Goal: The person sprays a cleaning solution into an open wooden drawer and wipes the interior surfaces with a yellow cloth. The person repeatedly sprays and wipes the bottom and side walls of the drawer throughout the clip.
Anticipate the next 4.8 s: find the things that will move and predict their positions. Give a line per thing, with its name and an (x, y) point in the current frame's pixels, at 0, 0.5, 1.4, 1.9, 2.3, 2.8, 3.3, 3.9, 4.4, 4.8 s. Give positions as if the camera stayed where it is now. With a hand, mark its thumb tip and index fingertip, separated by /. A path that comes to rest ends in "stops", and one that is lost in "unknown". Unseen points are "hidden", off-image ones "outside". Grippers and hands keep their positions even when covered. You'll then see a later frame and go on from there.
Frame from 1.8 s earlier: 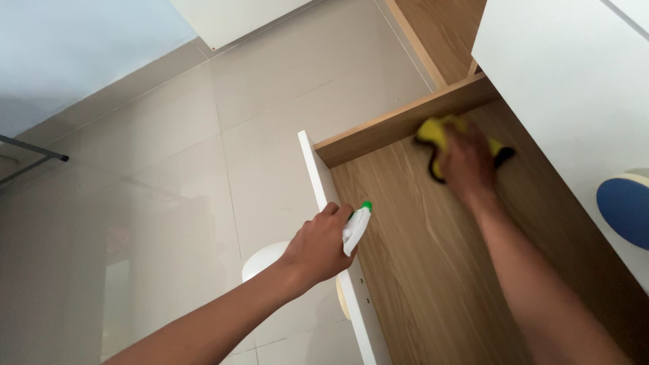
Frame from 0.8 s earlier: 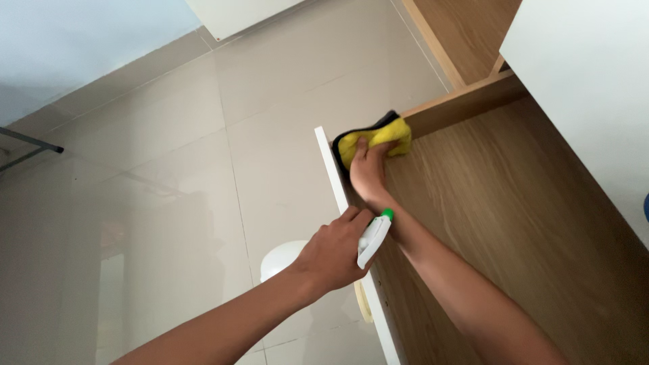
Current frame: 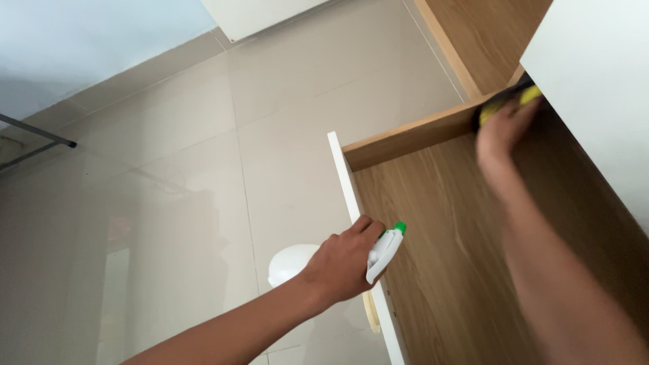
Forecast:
white spray bottle with green nozzle: (323, 261) (321, 263) (321, 262) (318, 263) (327, 264) (448, 299) (456, 293) (428, 290) (423, 290) (424, 284)
yellow and black cloth: (507, 106) (500, 129) (445, 131) (528, 148) (528, 261) outside outside (570, 291) (552, 213) (539, 175)
left hand: (376, 271)/(380, 235) (374, 269)/(377, 235) (369, 275)/(377, 235) (368, 270)/(373, 232) (381, 262)/(379, 243) (524, 251)/(518, 259) (526, 247)/(507, 256) (488, 235)/(480, 247) (477, 237)/(480, 248) (479, 231)/(484, 241)
right hand: (515, 93)/(539, 86) (520, 115)/(532, 110) (432, 149)/(421, 136) (514, 166)/(520, 140) (522, 280)/(525, 243) outside/(513, 362) outside (545, 308)/(568, 260) (538, 241)/(550, 192) (514, 196)/(533, 152)

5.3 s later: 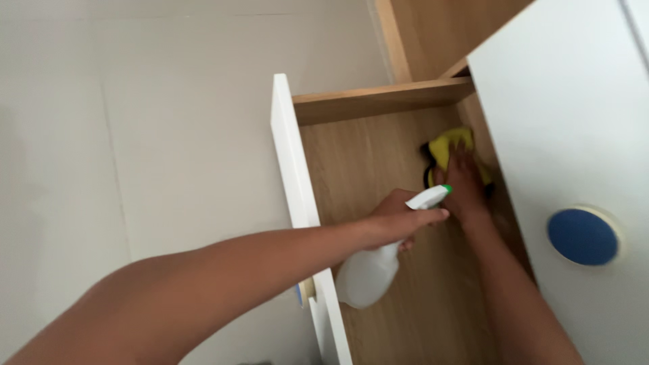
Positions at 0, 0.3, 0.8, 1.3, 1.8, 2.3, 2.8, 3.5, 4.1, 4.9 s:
yellow and black cloth: (454, 157) (475, 248) (492, 260) (480, 137) (502, 236) (518, 295) (490, 190) (478, 164) (490, 307) (434, 338)
left hand: (446, 213)/(437, 215) (442, 220)/(430, 222) (427, 219)/(414, 200) (442, 209)/(425, 200) (439, 209)/(422, 198) (439, 212)/(425, 206) (452, 223)/(435, 223) (454, 210)/(431, 212) (442, 215)/(420, 213) (429, 241)/(424, 211)
right hand: (437, 170)/(453, 142) (457, 259)/(475, 230) (489, 271)/(479, 241) (474, 144)/(470, 126) (494, 252)/(497, 222) (518, 308)/(519, 270) (485, 201)/(484, 168) (458, 177)/(470, 157) (470, 297)/(498, 285) (418, 360)/(437, 314)

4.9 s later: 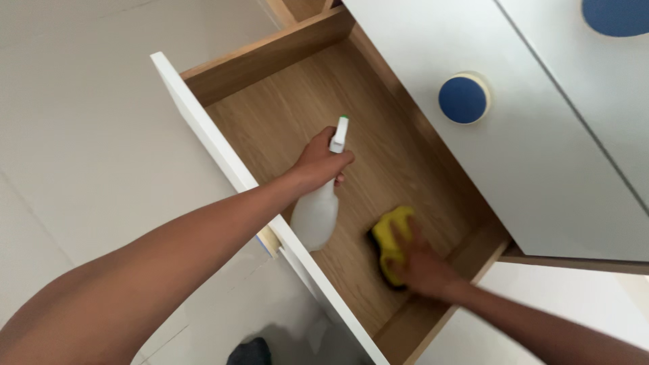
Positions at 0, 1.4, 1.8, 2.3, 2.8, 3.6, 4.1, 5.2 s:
white spray bottle with green nozzle: (321, 198) (301, 218) (281, 236) (252, 250) (245, 243) (171, 328) (186, 331) (226, 292)
yellow and black cloth: (396, 241) (405, 144) (352, 155) (346, 114) (374, 102) (297, 83) (364, 70) (359, 106)
left hand: (349, 155)/(343, 135) (356, 156)/(338, 162) (320, 159)/(306, 168) (291, 168)/(280, 175) (279, 167)/(268, 172) (190, 227)/(189, 220) (215, 239)/(216, 235) (276, 218)/(271, 210)
right hand: (387, 263)/(393, 222) (396, 146)/(406, 117) (333, 171)/(327, 139) (331, 128)/(321, 100) (351, 108)/(354, 80) (280, 101)/(270, 68) (344, 78)/(349, 45) (341, 117)/(340, 89)

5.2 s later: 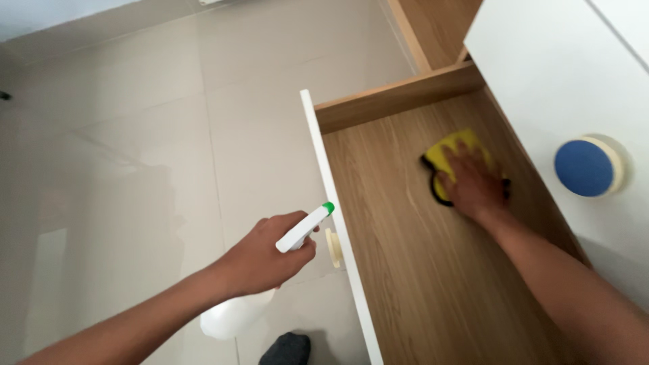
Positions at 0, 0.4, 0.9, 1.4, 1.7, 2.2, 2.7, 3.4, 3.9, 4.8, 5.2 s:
white spray bottle with green nozzle: (256, 286) (279, 276) (293, 262) (295, 258) (297, 257) (296, 257) (294, 258) (302, 252) (309, 248) (308, 244) (306, 242)
yellow and black cloth: (462, 167) (466, 210) (405, 275) (507, 214) (437, 216) (425, 237) (501, 229) (428, 299) (541, 296) (481, 324) (533, 309)
left hand: (312, 244)/(316, 237) (346, 243)/(333, 244) (360, 241)/(358, 229) (354, 238)/(354, 226) (358, 235)/(356, 222) (356, 235)/(352, 226) (357, 237)/(355, 229) (375, 241)/(374, 224) (379, 237)/(372, 235) (373, 231)/(369, 229) (376, 230)/(368, 226)
right hand: (439, 175)/(446, 147) (441, 221)/(448, 190) (393, 301)/(378, 265) (481, 211)/(497, 186) (412, 229)/(415, 196) (411, 257)/(408, 223) (472, 239)/(493, 205) (428, 323)/(423, 290) (535, 320)/(534, 281) (498, 338)/(463, 303) (538, 341)/(515, 292)

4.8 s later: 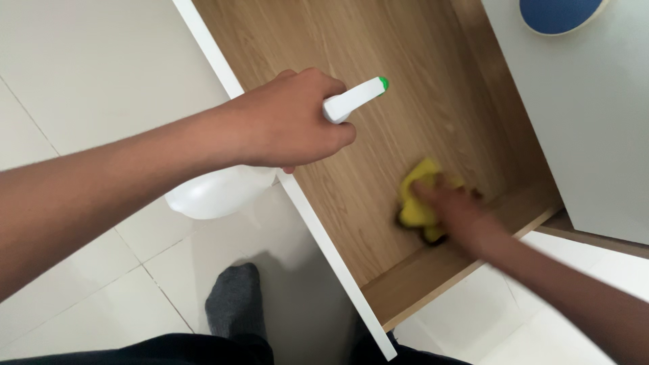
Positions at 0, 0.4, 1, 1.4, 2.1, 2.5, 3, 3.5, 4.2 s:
white spray bottle with green nozzle: (253, 168) (250, 167) (253, 163) (257, 168) (263, 171) (254, 176) (256, 179) (249, 183) (263, 171)
yellow and black cloth: (431, 201) (471, 176) (382, 227) (455, 177) (388, 225) (396, 137) (396, 142) (391, 143) (425, 111)
left hand: (344, 132)/(331, 130) (349, 130)/(330, 127) (349, 127)/(331, 129) (348, 130)/(329, 138) (356, 134)/(332, 142) (345, 135)/(331, 137) (340, 141)/(338, 137) (340, 146)/(331, 144) (349, 130)/(333, 125)
right hand: (446, 209)/(413, 186) (474, 201)/(455, 164) (402, 260)/(358, 226) (477, 192)/(432, 175) (399, 261)/(363, 227) (406, 163)/(397, 124) (431, 120)/(417, 126) (404, 150)/(415, 130) (462, 66)/(440, 74)

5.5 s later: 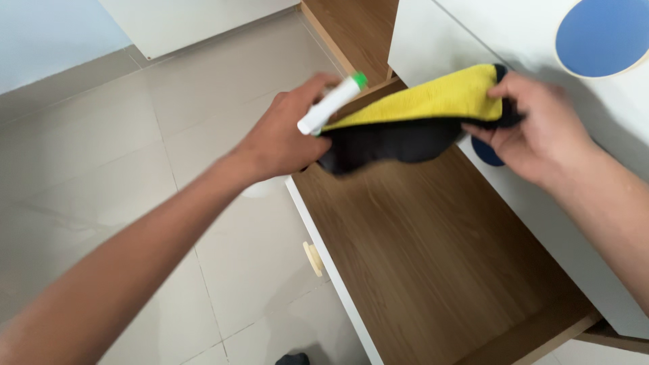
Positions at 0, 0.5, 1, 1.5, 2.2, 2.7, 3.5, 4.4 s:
white spray bottle with green nozzle: (290, 154) (293, 230) (284, 205) (273, 195) (264, 189) (271, 206) (256, 235) (342, 174)
yellow and black cloth: (416, 120) (397, 232) (369, 218) (369, 224) (393, 152) (388, 215) (390, 195) (452, 190)
left hand: (320, 140)/(340, 91) (328, 233)/(345, 215) (324, 196)/(323, 168) (314, 168)/(307, 146) (314, 160)/(314, 143) (317, 188)/(318, 178) (304, 202)/(298, 189) (392, 143)/(382, 142)
right hand: (497, 87)/(485, 84) (467, 234)/(451, 226) (425, 173)/(415, 190) (400, 221)/(417, 221) (448, 154)/(444, 138) (411, 213)/(424, 201) (372, 231)/(359, 188) (425, 204)/(435, 167)

